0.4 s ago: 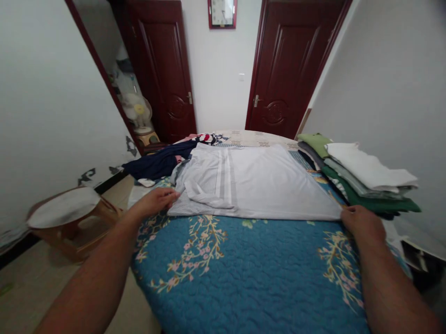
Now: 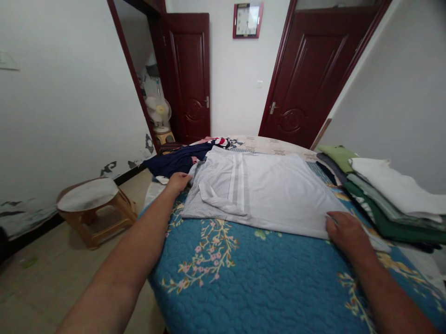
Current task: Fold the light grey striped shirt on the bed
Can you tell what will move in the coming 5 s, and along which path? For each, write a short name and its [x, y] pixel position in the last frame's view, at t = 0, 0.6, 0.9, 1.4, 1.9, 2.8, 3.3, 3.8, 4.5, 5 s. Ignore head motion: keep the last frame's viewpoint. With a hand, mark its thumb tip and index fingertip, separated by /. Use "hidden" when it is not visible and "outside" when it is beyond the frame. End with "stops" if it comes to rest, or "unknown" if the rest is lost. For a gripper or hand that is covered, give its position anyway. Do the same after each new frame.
light grey striped shirt: [261, 192] [263, 191] [258, 190] [261, 188] [261, 188] [261, 185] [260, 177] [256, 178] [253, 175] [248, 190]
left hand: [193, 177]/[192, 180] [183, 176]/[182, 173] [200, 187]/[197, 179] [203, 190]/[199, 179] [205, 192]/[201, 191] [206, 196]/[206, 179] [208, 157]/[208, 145] [197, 163]/[196, 159] [197, 176]/[195, 175] unknown
right hand: [328, 219]/[325, 215] [328, 224]/[322, 214] [323, 224]/[316, 215] [338, 237]/[322, 219] [371, 240]/[359, 230] [362, 219]/[358, 220] [347, 175]/[350, 180] [319, 186]/[321, 187] [330, 186]/[330, 185] [339, 209]/[345, 216]

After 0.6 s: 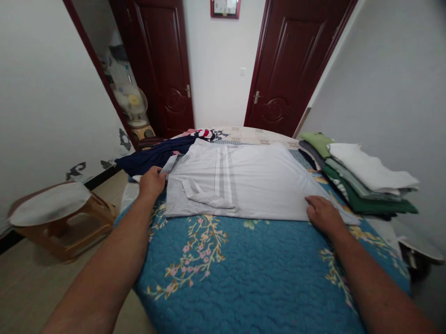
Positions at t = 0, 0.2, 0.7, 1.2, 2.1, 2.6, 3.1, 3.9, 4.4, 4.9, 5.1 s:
light grey striped shirt: [249, 183] [245, 181] [248, 180] [247, 180] [247, 177] [246, 169] [242, 169] [239, 167] [235, 183] [238, 181] [239, 183]
left hand: [164, 174]/[162, 171] [183, 184]/[180, 176] [187, 187]/[183, 176] [189, 189]/[186, 189] [191, 193]/[189, 175] [190, 152]/[189, 138] [178, 159]/[178, 154] [179, 172]/[177, 172] unknown
right hand: [309, 208]/[304, 199] [305, 208]/[299, 200] [318, 218]/[304, 203] [344, 217]/[334, 209] [337, 199]/[334, 201] [324, 161]/[327, 165] [301, 173]/[302, 173] [310, 172]/[310, 171] [318, 193]/[323, 198] [321, 190]/[319, 186] [317, 189]/[315, 189]

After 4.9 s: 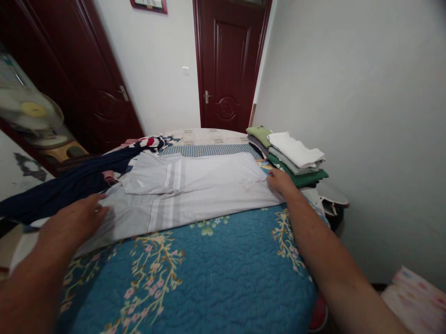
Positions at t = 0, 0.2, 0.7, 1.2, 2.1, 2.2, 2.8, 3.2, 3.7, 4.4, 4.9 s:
light grey striped shirt: [194, 190] [197, 191] [199, 193] [201, 191] [198, 193] [198, 193] [197, 194] [199, 194] [197, 193] [197, 193] [201, 184]
left hand: [111, 208]/[108, 200] [131, 197]/[126, 184] [122, 198]/[125, 196] [127, 197]/[130, 186] [128, 188]/[129, 190] [124, 186]/[125, 188] [131, 198]/[133, 204] [156, 196]/[148, 193] [141, 186]/[145, 191] [140, 198]/[142, 191] [117, 205]/[121, 195]
right hand: [270, 178]/[269, 174] [267, 178]/[266, 178] [269, 177]/[269, 174] [264, 181]/[263, 180] [263, 181]/[263, 180] [263, 181]/[263, 180] [263, 181]/[263, 180] [263, 181]/[263, 180] [263, 181]/[263, 180] [255, 179]/[254, 177] [178, 194]/[174, 190]

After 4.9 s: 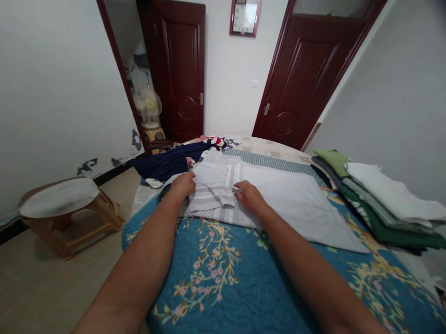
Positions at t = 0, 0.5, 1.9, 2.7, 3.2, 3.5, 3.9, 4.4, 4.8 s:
light grey striped shirt: [259, 190] [260, 192] [256, 195] [250, 193] [251, 191] [250, 190] [251, 191] [250, 194] [250, 194]
left hand: [192, 183]/[194, 176] [189, 184]/[192, 178] [225, 190]/[217, 179] [224, 187]/[215, 177] [224, 186]/[215, 177] [221, 185]/[214, 176] [216, 182]/[210, 172] [207, 213]/[196, 195] [212, 225]/[217, 207]
right hand: [237, 192]/[234, 187] [242, 189]/[240, 189] [227, 197]/[228, 185] [312, 208]/[319, 202] [277, 210]/[282, 197] [264, 217]/[272, 203] [334, 231]/[351, 228] [314, 228]/[322, 212] [207, 239]/[213, 212]

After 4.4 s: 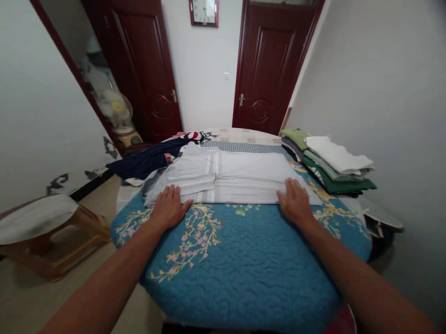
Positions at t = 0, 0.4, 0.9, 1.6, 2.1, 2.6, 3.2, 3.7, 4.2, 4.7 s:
left hand: [190, 200]/[179, 187] [195, 208]/[198, 192] [192, 219]/[184, 202] [176, 214]/[160, 202] [184, 189]/[176, 185] [210, 182]/[206, 173] stops
right hand: [280, 193]/[286, 180] [191, 219]/[194, 197] [212, 222]/[216, 202] [289, 204]/[294, 193] [287, 199]/[290, 188] [222, 187]/[224, 178] [266, 174]/[271, 168] [285, 165]/[287, 162] [229, 192]/[231, 181] [287, 187]/[292, 180]

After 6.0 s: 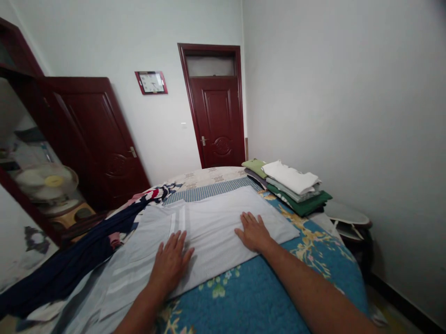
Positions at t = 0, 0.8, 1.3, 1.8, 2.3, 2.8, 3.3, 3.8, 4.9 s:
left hand: [188, 249]/[185, 233] [224, 230]/[217, 218] [173, 238]/[172, 229] [161, 240]/[155, 234] [150, 242]/[147, 236] [147, 243]/[143, 239] [147, 243]/[142, 239] [147, 248]/[144, 240] [147, 244]/[142, 240]
right hand: [235, 229]/[239, 216] [239, 231]/[243, 218] [241, 232]/[244, 219] [242, 232]/[245, 219] [239, 231]/[243, 217] [248, 224]/[252, 213] [253, 216]/[255, 204] [229, 224]/[232, 212] [245, 214]/[248, 206]

